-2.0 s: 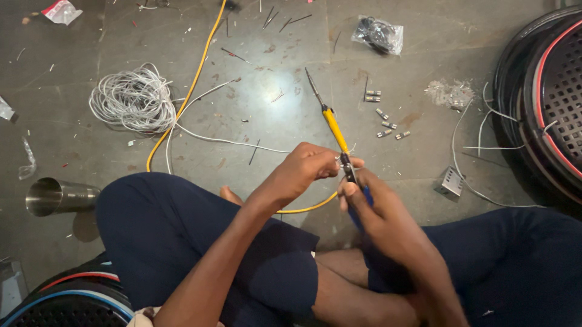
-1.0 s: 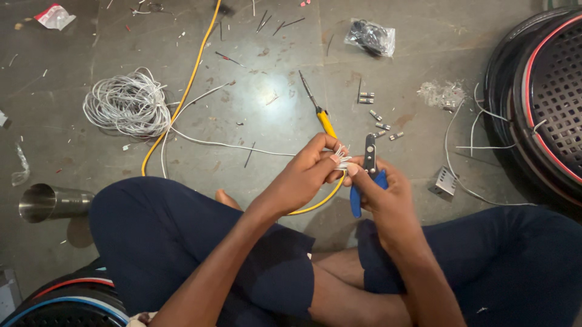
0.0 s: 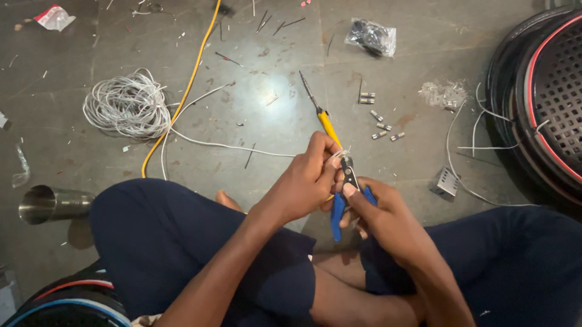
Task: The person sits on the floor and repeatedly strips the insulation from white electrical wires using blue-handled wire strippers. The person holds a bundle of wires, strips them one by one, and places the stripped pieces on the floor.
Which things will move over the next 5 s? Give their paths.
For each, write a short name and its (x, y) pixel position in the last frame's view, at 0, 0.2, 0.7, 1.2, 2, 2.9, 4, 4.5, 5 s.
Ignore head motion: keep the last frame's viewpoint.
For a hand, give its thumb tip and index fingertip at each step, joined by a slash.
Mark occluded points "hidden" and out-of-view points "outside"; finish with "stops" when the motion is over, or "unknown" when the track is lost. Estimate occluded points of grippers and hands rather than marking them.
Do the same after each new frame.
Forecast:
blue-handled wire strippers: (350, 188) (350, 188) (346, 194) (343, 197) (387, 169) (337, 178) (359, 179) (374, 168) (349, 180)
bundle of short white wires: (337, 158) (337, 158) (332, 168) (331, 173) (329, 155) (313, 136) (333, 172) (341, 165) (335, 147)
left hand: (338, 160)/(333, 155) (338, 161)/(334, 154) (337, 172)/(332, 164) (337, 179)/(330, 172) (331, 158)/(329, 154) (320, 132)/(327, 134) (325, 177)/(331, 166) (330, 171)/(330, 165) (330, 144)/(332, 145)
right hand: (344, 187)/(330, 197) (346, 188)/(332, 201) (356, 190)/(338, 203) (354, 191)/(337, 203) (392, 165)/(369, 173) (325, 177)/(316, 183) (346, 180)/(344, 172) (360, 174)/(362, 169) (352, 180)/(332, 183)

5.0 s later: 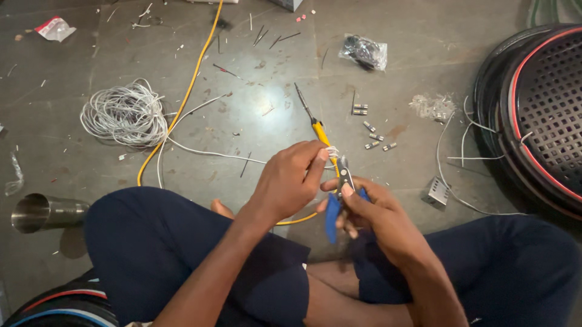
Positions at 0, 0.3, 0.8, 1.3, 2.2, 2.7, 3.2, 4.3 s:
bundle of short white wires: (330, 154) (338, 157) (334, 162) (334, 170) (335, 158) (324, 150) (324, 152) (336, 157)
left hand: (326, 152)/(328, 152) (331, 159)/(334, 155) (336, 160)/(334, 165) (338, 170)/(337, 175) (334, 152)/(338, 161) (335, 153)/(334, 160) (337, 160)/(339, 162) (335, 154)/(353, 160)
right hand: (347, 187)/(327, 190) (352, 184)/(330, 189) (347, 190)/(326, 186) (345, 200)/(326, 194) (346, 190)/(325, 195) stops

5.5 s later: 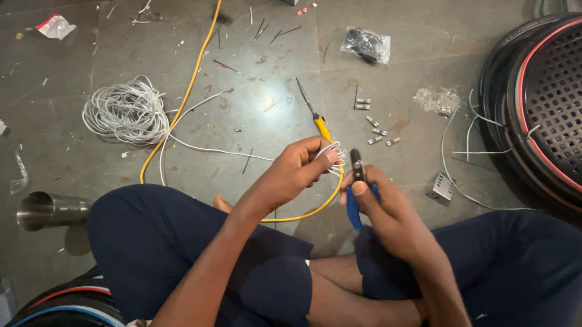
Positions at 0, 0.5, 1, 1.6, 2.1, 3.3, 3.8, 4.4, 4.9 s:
blue-handled wire strippers: (359, 180) (350, 183) (346, 186) (361, 181) (351, 181) (351, 180) (348, 190) (345, 195) (341, 199)
bundle of short white wires: (334, 156) (337, 157) (339, 170) (335, 162) (335, 173) (327, 178) (327, 188) (324, 191) (323, 195)
left hand: (335, 154)/(341, 157) (335, 154)/(334, 167) (338, 166)/(334, 181) (334, 158)/(334, 169) (337, 161)/(333, 178) (334, 166)/(332, 190) (334, 176)/(326, 196) (329, 174)/(325, 195) (329, 186)/(319, 205)
right hand: (357, 185)/(345, 188) (352, 191)/(340, 187) (351, 196)/(342, 186) (360, 186)/(354, 182) (353, 190)/(348, 183) (351, 192)/(347, 192) (352, 199)/(350, 188) (350, 203)/(344, 202) (347, 207)/(335, 201)

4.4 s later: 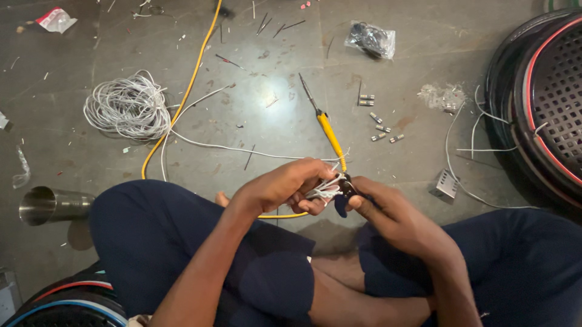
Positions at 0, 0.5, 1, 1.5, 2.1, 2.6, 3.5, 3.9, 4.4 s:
blue-handled wire strippers: (346, 193) (342, 197) (350, 187) (345, 192) (343, 193) (371, 170) (373, 166) (376, 163) (372, 167)
bundle of short white wires: (325, 189) (324, 192) (328, 183) (329, 175) (332, 182) (331, 158) (251, 121) (258, 113) (258, 113)
left hand: (331, 171)/(326, 193) (330, 184)/(321, 202) (334, 174)/(327, 195) (332, 165)/(328, 186) (335, 169)/(327, 188) (324, 148)/(325, 167) (256, 113)/(262, 112) (238, 94)/(231, 92) (251, 117)/(242, 116)
right hand: (351, 200)/(346, 199) (349, 204)/(337, 199) (351, 197)/(348, 204) (347, 201)/(337, 190) (346, 203)/(346, 198) (368, 174)/(361, 176) (360, 170)/(359, 169) (362, 167)/(360, 168) (358, 170)/(358, 171)

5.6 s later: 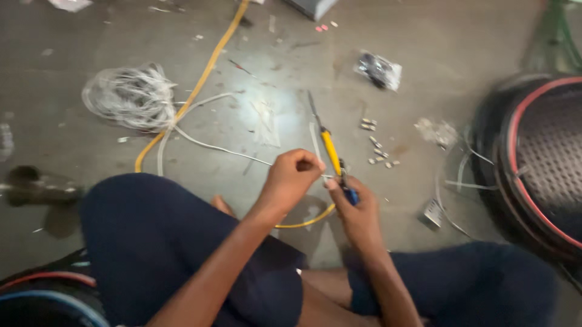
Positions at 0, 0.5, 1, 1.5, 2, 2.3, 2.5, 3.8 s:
blue-handled wire strippers: (347, 186) (341, 178) (330, 189) (330, 187) (352, 178) (350, 178) (351, 178) (370, 177)
short white wire piece: (315, 145) (311, 143) (301, 134) (300, 135) (319, 146) (320, 146) (323, 146) (338, 170)
left hand: (320, 165)/(321, 166) (323, 165)/(322, 171) (313, 157)/(318, 161) (314, 156)/(318, 160) (327, 168)/(329, 173) (327, 169)/(329, 172) (330, 169)/(327, 170) (339, 175)/(336, 169)
right hand: (329, 184)/(328, 188) (331, 178)/(329, 182) (324, 192)/(327, 181) (323, 191)/(330, 190) (336, 177)/(335, 178) (333, 180)/(334, 181) (334, 180)/(335, 181) (353, 173)/(350, 175)

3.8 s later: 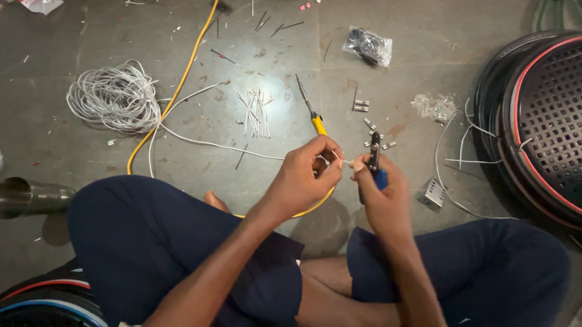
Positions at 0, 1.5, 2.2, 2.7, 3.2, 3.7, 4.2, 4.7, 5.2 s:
blue-handled wire strippers: (375, 165) (348, 178) (376, 170) (356, 168) (352, 171) (385, 175) (390, 172) (385, 173) (370, 169)
short white wire piece: (340, 160) (329, 161) (316, 143) (328, 158) (326, 162) (308, 147) (260, 194) stops
left hand: (341, 165)/(338, 159) (342, 156)/(332, 153) (325, 143)/(325, 141) (338, 156)/(339, 149) (338, 155)/(335, 154) (324, 144)/(321, 141) (280, 165)/(276, 163) (241, 123)/(237, 118) (249, 123)/(247, 132)
right hand: (357, 162)/(354, 164) (338, 179)/(336, 174) (365, 166)/(370, 148) (352, 174)/(354, 146) (348, 176)/(349, 165) (386, 167)/(376, 164) (391, 164)/(377, 162) (386, 164)/(372, 163) (364, 163)/(354, 164)

